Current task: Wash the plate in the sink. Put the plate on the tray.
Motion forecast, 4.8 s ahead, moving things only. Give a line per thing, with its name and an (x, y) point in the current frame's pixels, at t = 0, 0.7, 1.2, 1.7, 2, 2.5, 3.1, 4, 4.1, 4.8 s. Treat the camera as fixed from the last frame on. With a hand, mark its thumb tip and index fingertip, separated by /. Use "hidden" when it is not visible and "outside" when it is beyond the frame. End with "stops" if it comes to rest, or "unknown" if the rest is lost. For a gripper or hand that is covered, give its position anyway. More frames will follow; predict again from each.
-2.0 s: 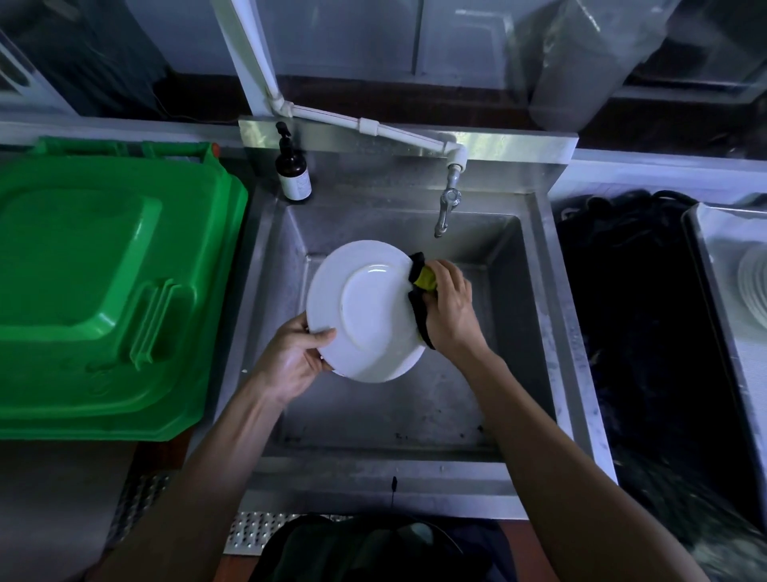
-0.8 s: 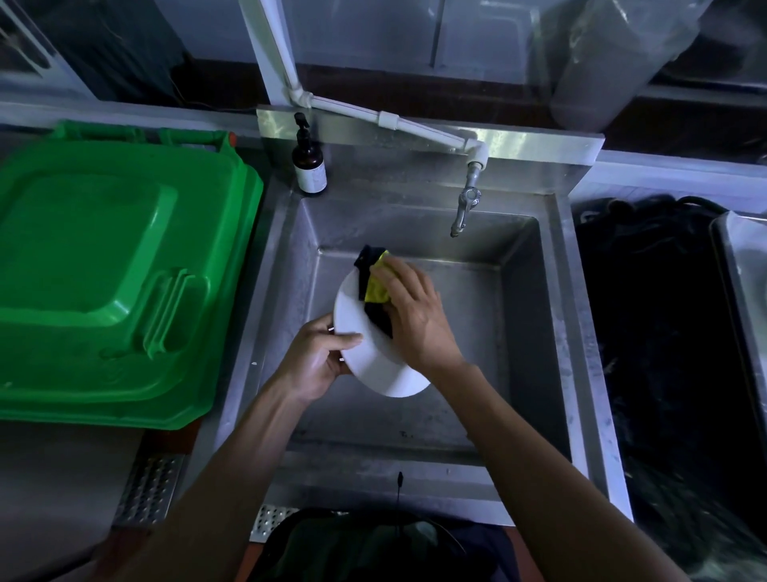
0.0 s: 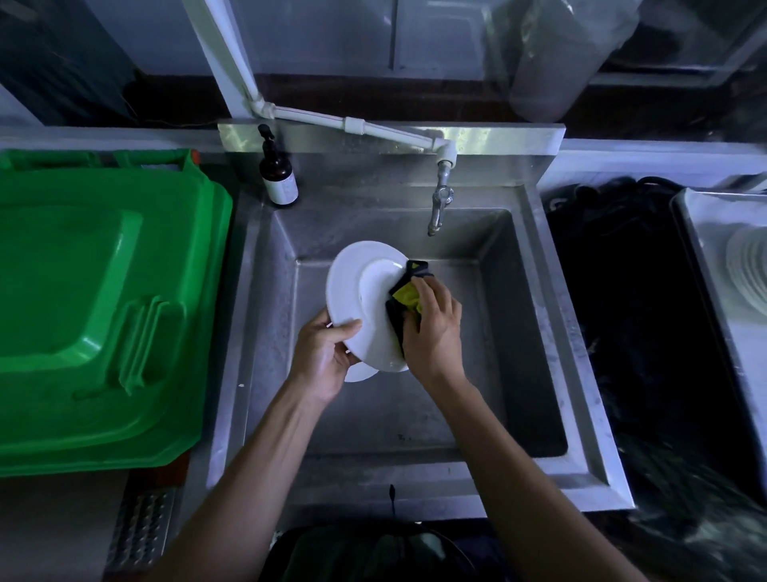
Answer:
yellow and black sponge cloth: (405, 298) (444, 320) (552, 310) (761, 312) outside outside outside (739, 310) (674, 301) (383, 311)
white plate: (375, 306) (406, 308) (506, 289) (764, 234) outside outside outside outside outside hidden
left hand: (363, 326)/(365, 301) (391, 328)/(396, 307) (478, 303)/(483, 286) (709, 253)/(731, 263) outside outside outside (593, 316)/(585, 324) (543, 317)/(540, 331) (327, 352)/(322, 339)
right hand: (413, 315)/(415, 283) (455, 341)/(461, 304) (568, 327)/(568, 289) outside outside outside outside (745, 338)/(751, 286) (684, 321)/(683, 275) (401, 314)/(383, 294)

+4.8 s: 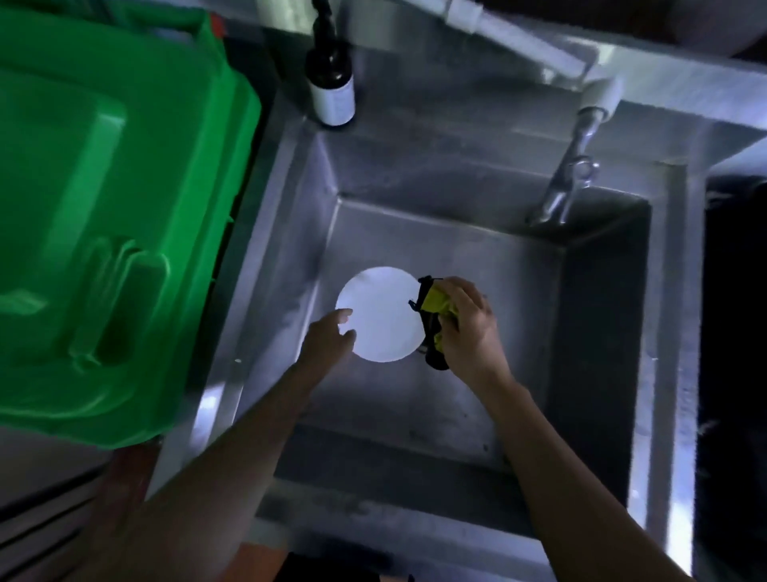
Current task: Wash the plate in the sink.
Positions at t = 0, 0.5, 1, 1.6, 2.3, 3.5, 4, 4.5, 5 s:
yellow and black sponge cloth: (434, 312) (407, 308) (417, 312) (421, 334) (437, 338) (538, 314) (580, 354) (520, 410) (553, 363)
white plate: (383, 313) (380, 314) (382, 313) (385, 325) (442, 328) (501, 383) (502, 372) (490, 341) (477, 362)
left hand: (351, 333)/(349, 311) (342, 325)/(346, 316) (349, 321)/(350, 314) (361, 346)/(363, 321) (405, 378)/(408, 338) (487, 461)/(489, 404) (504, 467)/(485, 399) (476, 429)/(468, 388) (476, 459)/(451, 390)
right hand: (457, 323)/(439, 288) (428, 318)/(411, 288) (436, 323)/(417, 292) (439, 351)/(426, 313) (464, 366)/(445, 317) (560, 366)/(537, 307) (584, 417)/(568, 359) (521, 477)/(503, 414) (560, 422)/(546, 366)

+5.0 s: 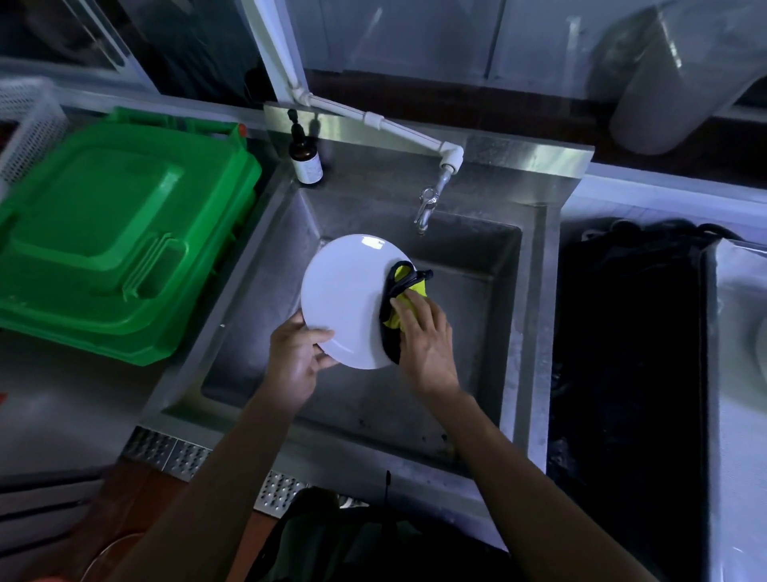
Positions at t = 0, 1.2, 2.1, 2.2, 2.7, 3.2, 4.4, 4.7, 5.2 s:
yellow and black sponge cloth: (401, 299) (344, 294) (414, 292) (404, 301) (390, 317) (420, 312) (401, 305) (406, 310) (412, 300)
white plate: (358, 301) (399, 329) (370, 302) (372, 299) (362, 291) (368, 304) (367, 339) (367, 325) (365, 307)
left hand: (333, 334)/(332, 307) (355, 350)/(365, 326) (346, 338)/(348, 307) (348, 336)/(347, 306) (335, 335)/(335, 305) (337, 345)/(343, 317) (321, 335)/(370, 311) (323, 323)/(363, 302) (318, 309)/(343, 335)
right hand: (408, 339)/(399, 302) (354, 322)/(340, 292) (416, 331)/(408, 291) (406, 339)/(397, 300) (378, 345)/(387, 312) (414, 331)/(435, 290) (397, 297)/(390, 284) (400, 308)/(400, 290) (406, 294)/(413, 280)

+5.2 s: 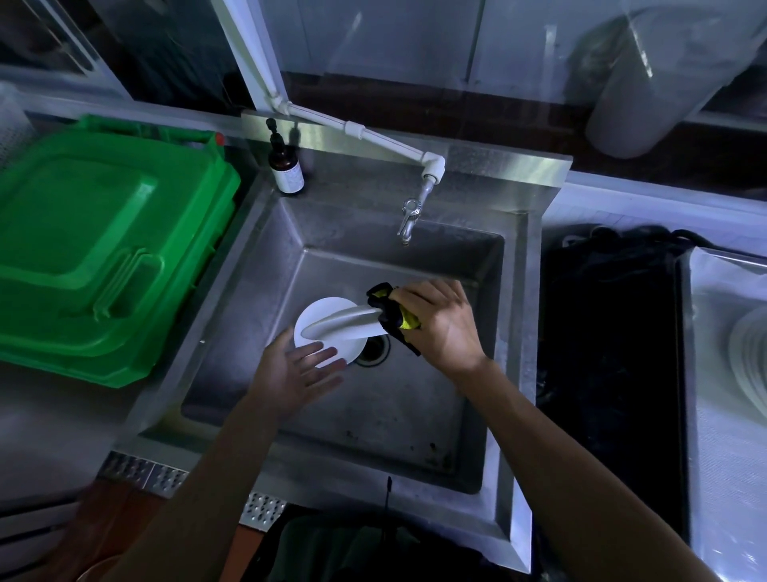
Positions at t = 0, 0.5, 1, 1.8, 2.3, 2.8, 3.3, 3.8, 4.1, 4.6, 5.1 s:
yellow and black sponge cloth: (397, 316) (394, 326) (369, 344) (360, 327) (394, 325) (411, 312) (365, 306) (340, 317) (380, 301) (409, 322) (367, 314)
white plate: (349, 324) (348, 319) (342, 317) (342, 310) (346, 314) (366, 340) (372, 365) (375, 353) (372, 347) (372, 326) (348, 299)
left hand: (301, 325)/(328, 350) (328, 325)/(332, 321) (338, 331)/(333, 318) (327, 324)/(331, 311) (326, 338)/(332, 313) (334, 363)/(347, 336) (352, 373)/(363, 350) (349, 366)/(358, 348) (352, 364)/(360, 340) (358, 347)/(362, 324) (344, 320)/(347, 302)
right hand: (391, 310)/(398, 296) (408, 338)/(398, 311) (376, 342)/(372, 317) (372, 360)/(363, 321) (410, 347)/(399, 309) (427, 321)/(415, 284) (383, 333)/(363, 291) (353, 345)/(341, 307) (391, 307)/(379, 278) (424, 326)/(418, 298) (366, 339)/(366, 305)

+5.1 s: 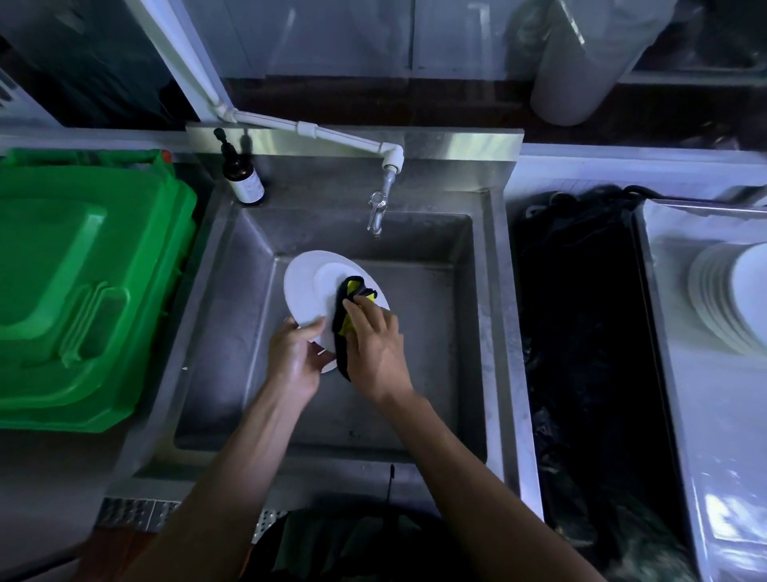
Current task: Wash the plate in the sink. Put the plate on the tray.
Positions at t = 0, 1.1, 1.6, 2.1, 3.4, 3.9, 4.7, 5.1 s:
yellow and black sponge cloth: (351, 312) (334, 327) (348, 322) (309, 309) (678, 350) outside outside outside
white plate: (330, 300) (282, 308) (287, 334) (292, 353) (642, 253) outside outside outside
left hand: (329, 322)/(329, 303) (257, 325)/(265, 307) (241, 347)/(259, 329) (256, 359)/(275, 343) (597, 266)/(615, 267) outside (747, 345)/outside (743, 345)/outside
right hand: (354, 336)/(349, 303) (334, 345)/(339, 303) (354, 332)/(349, 293) (318, 330)/(310, 286) (679, 378)/(674, 321) outside outside outside

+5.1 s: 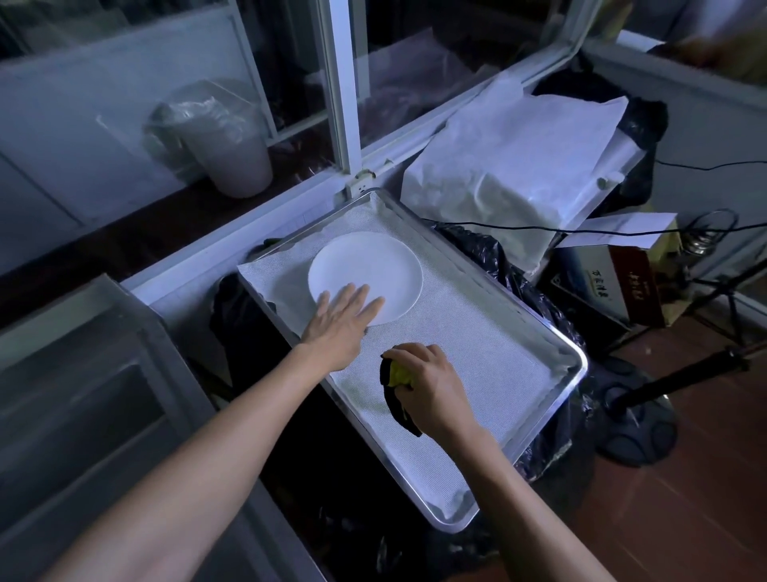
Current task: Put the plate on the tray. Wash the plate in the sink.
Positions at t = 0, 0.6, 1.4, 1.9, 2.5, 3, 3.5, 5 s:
yellow and black sponge cloth: (397, 382) (330, 400) outside outside outside outside outside outside
left hand: (350, 327)/(379, 291) (263, 406)/(273, 398) outside outside outside outside outside outside
right hand: (408, 389)/(384, 359) (340, 422)/(314, 377) outside outside outside outside outside outside

